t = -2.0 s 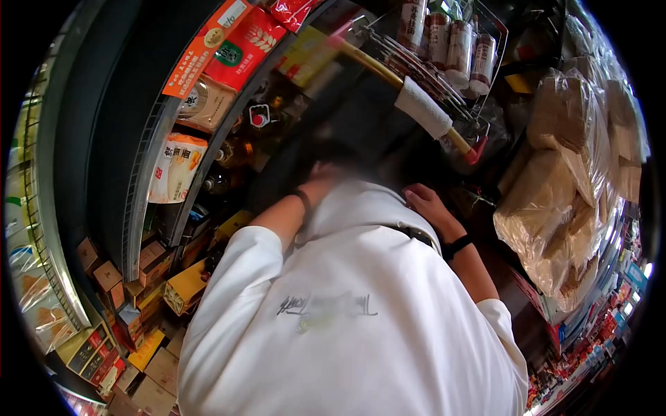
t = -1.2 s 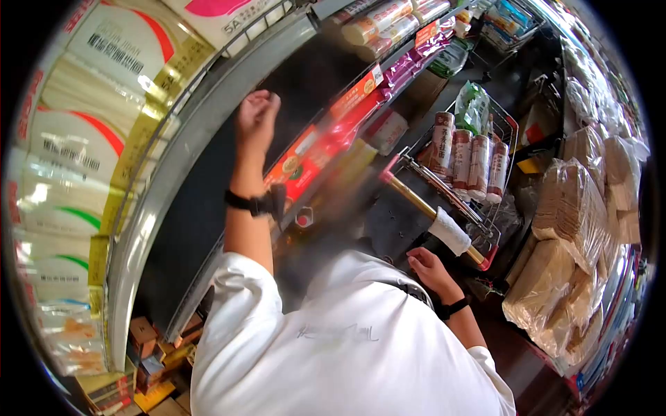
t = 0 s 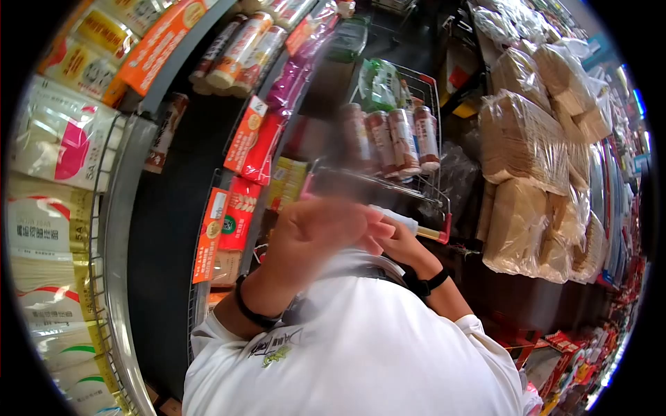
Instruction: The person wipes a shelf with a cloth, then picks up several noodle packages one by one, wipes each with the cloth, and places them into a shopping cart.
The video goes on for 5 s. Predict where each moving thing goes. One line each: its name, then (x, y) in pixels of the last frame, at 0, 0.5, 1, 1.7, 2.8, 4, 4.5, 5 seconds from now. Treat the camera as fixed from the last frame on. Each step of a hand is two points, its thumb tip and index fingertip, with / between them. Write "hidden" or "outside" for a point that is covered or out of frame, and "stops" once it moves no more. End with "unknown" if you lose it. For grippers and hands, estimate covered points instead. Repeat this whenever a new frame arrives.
left hand: (355, 219)/(375, 213) (488, 241)/(502, 231) (578, 339)/(581, 337) (584, 354)/(579, 352) (584, 355)/(573, 356) (582, 342)/(572, 350) (591, 330)/(578, 339) (592, 330)/(581, 337)
right hand: (371, 232)/(367, 228) (423, 237)/(418, 233) (456, 241)/(451, 237) (457, 244)/(451, 241) (447, 240)/(442, 236) (438, 241)/(431, 236) (450, 243)/(444, 240) (450, 240)/(446, 237)

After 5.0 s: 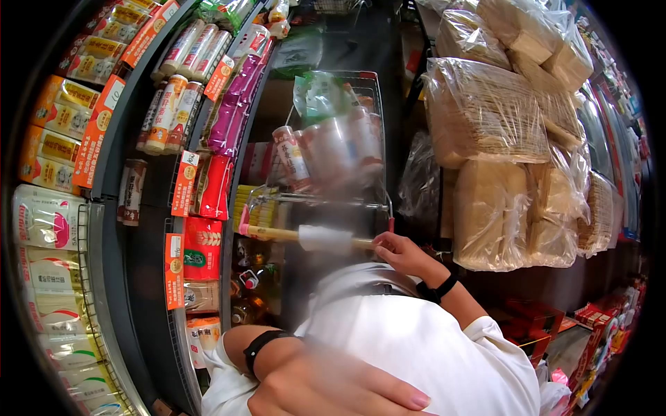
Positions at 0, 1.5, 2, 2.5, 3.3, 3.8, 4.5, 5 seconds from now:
left hand: outside (384, 229)/(402, 234) (377, 238)/(391, 235) (381, 258)/(392, 253) (403, 256)/(413, 251) (392, 259)/(406, 255) (410, 255)/(417, 254) (421, 258)/(423, 249)
right hand: (378, 252)/(376, 248) (413, 224)/(399, 220) (393, 244)/(387, 231) (395, 262)/(390, 251) (412, 256)/(408, 244) (415, 259)/(407, 246) (424, 257)/(421, 245) (428, 253)/(430, 235)

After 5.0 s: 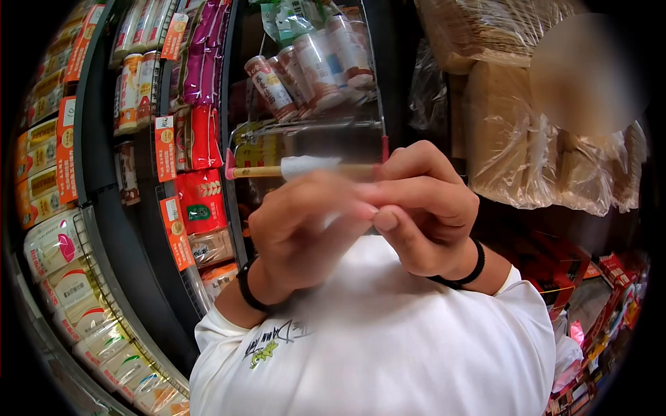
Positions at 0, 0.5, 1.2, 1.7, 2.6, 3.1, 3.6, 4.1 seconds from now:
left hand: (366, 218)/(361, 206) (372, 212)/(365, 198) (368, 217)/(372, 208) (357, 217)/(360, 206) (347, 220)/(355, 210) (362, 219)/(369, 210) (355, 217)/(362, 207) (356, 209)/(363, 197)
right hand: (369, 213)/(359, 188) (375, 212)/(367, 189) (376, 210)/(363, 194) (377, 228)/(369, 218) (365, 218)/(361, 216) (376, 221)/(377, 217) (374, 221)/(369, 219) (374, 210)/(377, 211)

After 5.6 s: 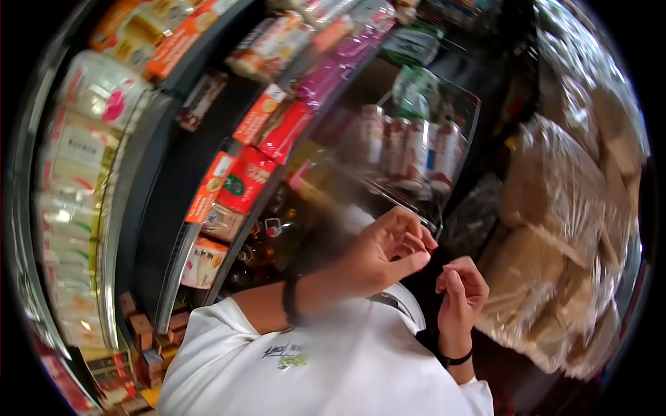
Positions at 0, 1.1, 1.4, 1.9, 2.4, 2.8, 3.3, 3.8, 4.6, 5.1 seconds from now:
brown and white noodle roll: (203, 100) hidden hidden hidden (205, 116) (205, 145) (351, 214) (407, 170) (385, 139) (385, 139)
left hand: (425, 252)/(420, 247) (171, 121)/(174, 119) (183, 108)/(186, 108) (207, 121)/(204, 119) (199, 118)/(205, 121) (191, 170)/(195, 157) (323, 267)/(314, 229) (294, 247)/(297, 247) (202, 159)/(203, 164) (178, 110)/(183, 107)
right hand: (449, 272)/(445, 271) (288, 205)/(286, 203) (274, 200)/(274, 197) (259, 195)/(261, 193) (284, 206)/(288, 202) (291, 210)/(292, 201) (342, 215)/(340, 217) (406, 153)/(406, 163) (359, 162)/(366, 155) (364, 185)/(380, 160)

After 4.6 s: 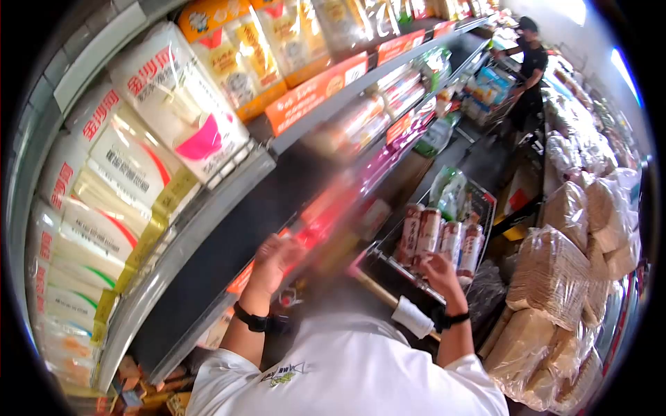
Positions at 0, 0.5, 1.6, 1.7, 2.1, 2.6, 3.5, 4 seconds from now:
brown and white noodle roll: hidden hidden hidden hidden (272, 174) (357, 252) (474, 291) (480, 243)
left hand: (286, 241)/(288, 247) (234, 160)/(241, 158) (273, 170)/(264, 169) (273, 175)/(264, 174) (272, 162)/(271, 169) (363, 265)/(354, 240) (472, 314)/(462, 286) (398, 335)/(378, 311)
right hand: (423, 264)/(425, 258) (483, 304)/(486, 285) (456, 316)/(458, 304) (452, 315)/(454, 302) (456, 320)/(457, 306) (458, 309)/(451, 295) (451, 332)/(458, 302) (466, 261)/(467, 256)

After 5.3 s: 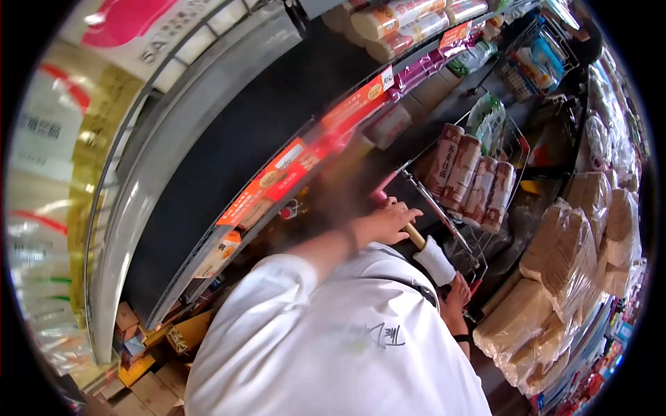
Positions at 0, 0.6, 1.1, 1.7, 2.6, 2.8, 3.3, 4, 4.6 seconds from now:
white cloth: (435, 261) (435, 261) (468, 238) (484, 279) (363, 181) (384, 126) (342, 74) (304, 36) (317, 81)
wire shopping cart: (465, 189) (472, 185) (481, 171) (478, 166) stops
left hand: (406, 236)/(419, 215) (421, 224)/(437, 209) (382, 260)/(388, 252) (449, 267)/(459, 270) (331, 197)/(279, 155) (311, 213)/(305, 189) (292, 231)/(296, 226) (288, 274)/(287, 265) (269, 283)/(265, 273)
right hand: (440, 293)/(457, 272) (456, 276)/(473, 257) (470, 256)/(481, 238) (496, 280)/(482, 271) (369, 179)/(367, 158) (389, 120)/(396, 99) (309, 18)/(298, 17) (311, 38)/(302, 37) (289, 83)/(314, 84)

